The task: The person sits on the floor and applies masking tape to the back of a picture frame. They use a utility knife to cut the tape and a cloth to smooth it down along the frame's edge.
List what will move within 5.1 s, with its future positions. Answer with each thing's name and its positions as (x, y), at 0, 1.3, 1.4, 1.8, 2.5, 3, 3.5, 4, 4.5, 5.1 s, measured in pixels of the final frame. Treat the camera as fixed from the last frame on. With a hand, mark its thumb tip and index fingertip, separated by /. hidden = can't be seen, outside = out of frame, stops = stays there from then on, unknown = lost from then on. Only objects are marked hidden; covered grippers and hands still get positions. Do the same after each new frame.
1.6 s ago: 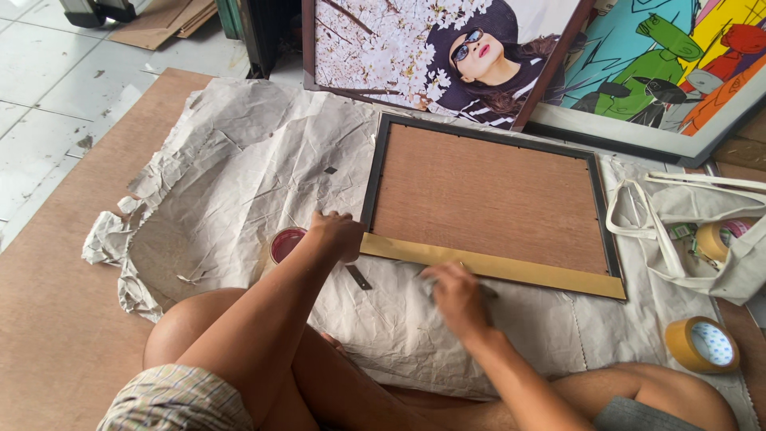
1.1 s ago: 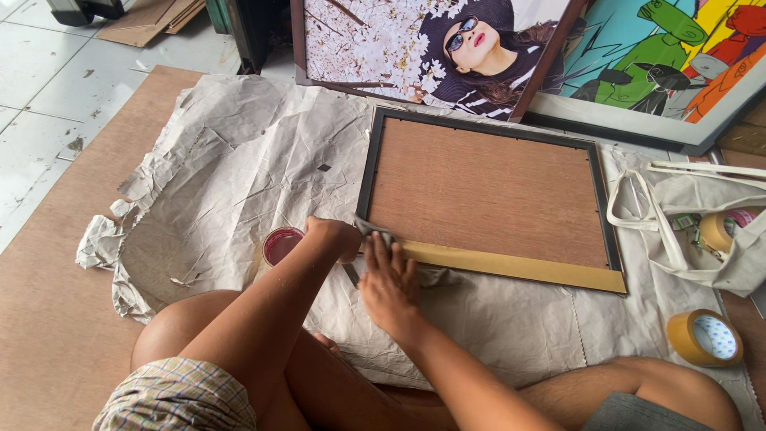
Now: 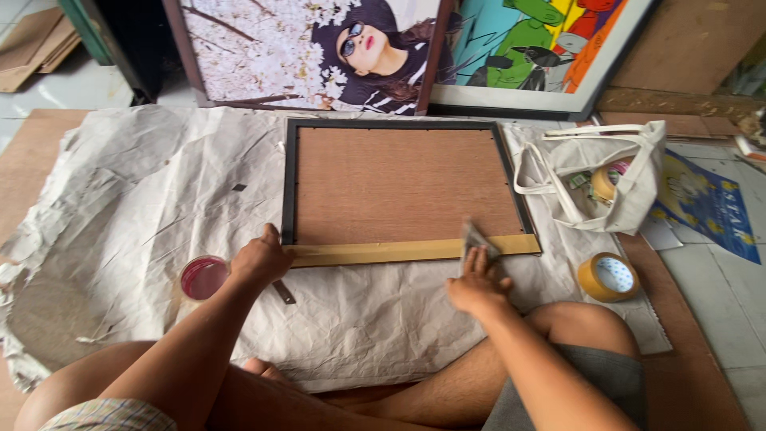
grey cloth rag: (481, 251) (361, 244) (333, 247) (285, 250) (285, 259) (300, 265) (353, 261) (398, 251) (369, 240) (344, 249)
left hand: (290, 258)/(274, 249) (293, 261)/(284, 245) (293, 263)/(286, 246) (293, 265)/(288, 248) (290, 273)/(290, 242) (288, 275)/(291, 245) (304, 266)/(284, 244) (305, 276)/(284, 244) (303, 279)/(286, 241) (314, 275)/(284, 246)
right hand: (450, 281)/(475, 251) (374, 289)/(359, 253) (352, 289)/(333, 254) (322, 291)/(296, 257) (319, 295)/(294, 265) (333, 295)/(305, 270) (381, 299)/(354, 271) (399, 281)/(398, 257) (326, 278)/(335, 252) (333, 269)/(332, 251)

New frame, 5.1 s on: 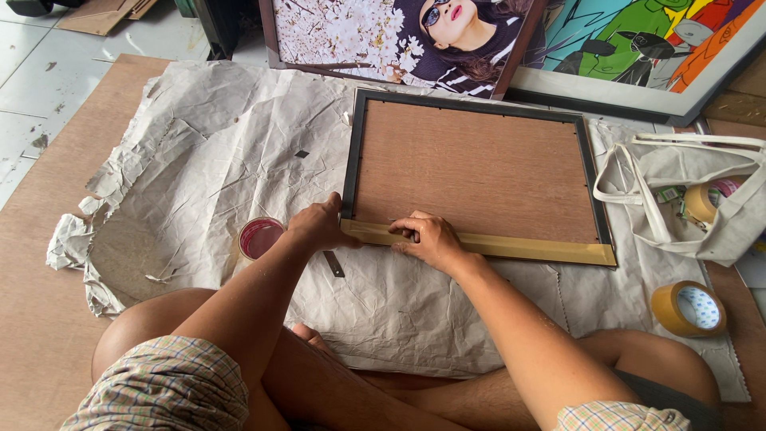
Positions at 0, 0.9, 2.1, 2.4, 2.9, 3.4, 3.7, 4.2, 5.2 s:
grey cloth rag: (415, 236) (507, 256) (436, 256) stops
utility knife blade: (334, 263) (334, 263) (359, 260) (355, 224) (352, 228) hidden hidden hidden hidden
left hand: (366, 253)/(339, 219) (364, 256)/(339, 216) (335, 236)/(342, 219) (336, 229)/(341, 217) (336, 232)/(342, 218) (345, 233)/(341, 217) (346, 234)/(341, 218) (346, 232)/(341, 217) (343, 241)/(342, 218)
right hand: (386, 250)/(386, 232) (469, 258)/(471, 244) (356, 282)/(358, 275) (358, 241)/(360, 230) (356, 242)/(351, 234) (349, 240)/(344, 238) stops

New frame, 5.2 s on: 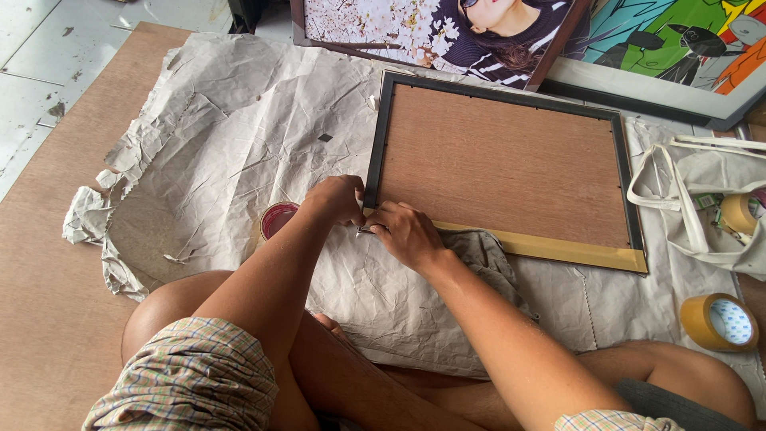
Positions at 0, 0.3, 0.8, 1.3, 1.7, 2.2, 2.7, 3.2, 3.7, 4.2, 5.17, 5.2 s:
right hand: (373, 232)/(370, 233) (373, 231)/(370, 233) (377, 233)/(377, 233) (385, 234)/(387, 236) (389, 234)/(391, 236) (397, 237)/(395, 236) (404, 239)/(404, 239) (413, 241)/(413, 242) (423, 243)/(421, 243) (431, 245)/(429, 245) (446, 250)/(444, 249) (447, 250)/(444, 249)

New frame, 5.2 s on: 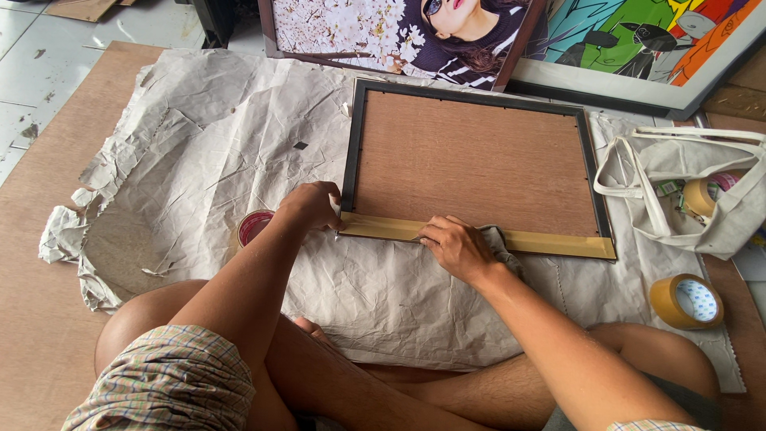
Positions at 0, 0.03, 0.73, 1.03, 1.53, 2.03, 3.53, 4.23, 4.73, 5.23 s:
left hand: (344, 235)/(340, 211) (344, 236)/(340, 211) (345, 234)/(340, 210) (344, 234)/(339, 210) (343, 233)/(338, 210) (342, 233)/(339, 210) (343, 233)/(339, 210) (344, 234)/(338, 210) (349, 232)/(349, 194) (389, 265)/(413, 246)
right hand: (422, 246)/(420, 246) (423, 246)/(421, 246) (436, 248)/(435, 249) (441, 249)/(439, 249) (451, 250)/(451, 251) (458, 249)/(457, 251) (477, 251)/(476, 253) (489, 253)/(490, 254) (495, 254)/(495, 256) (501, 254)/(500, 254)

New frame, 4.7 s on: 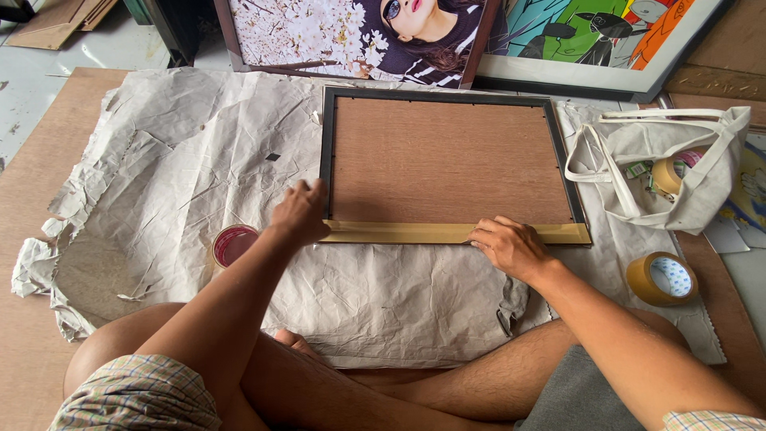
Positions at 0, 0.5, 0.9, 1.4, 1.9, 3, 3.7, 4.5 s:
left hand: (329, 238)/(326, 201) (371, 267)/(393, 246) (371, 268)/(393, 247) (374, 276)/(391, 264) (313, 238)/(310, 235) (309, 241)/(312, 234) (311, 239)/(314, 231) (332, 229)/(339, 224)
right hand: (474, 248)/(474, 249) (480, 247)/(479, 247) (483, 248)/(483, 248) (488, 264)/(496, 272) (365, 240)/(363, 235) (320, 242)/(331, 232) (335, 240)/(342, 238) (342, 236)/(348, 235)

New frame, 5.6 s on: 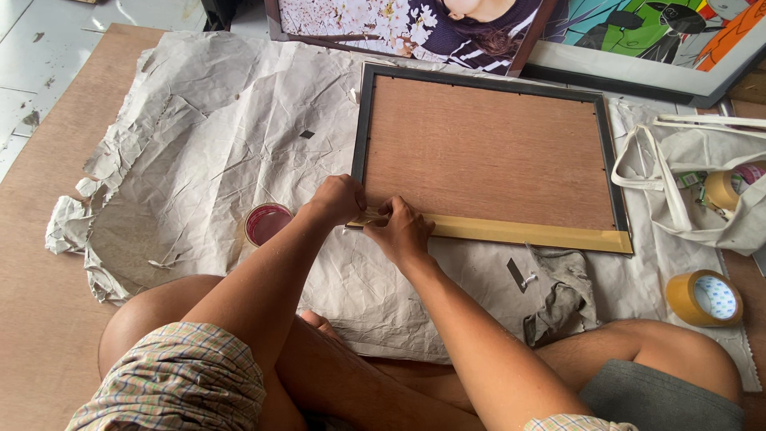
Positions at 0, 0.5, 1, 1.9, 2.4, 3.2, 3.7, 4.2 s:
right hand: (374, 231)/(381, 221) (386, 229)/(385, 224) (376, 232)/(377, 230) (383, 234)/(392, 217) (385, 234)/(389, 215) (385, 235)/(389, 218) (390, 233)/(388, 220) (388, 238)/(390, 237)

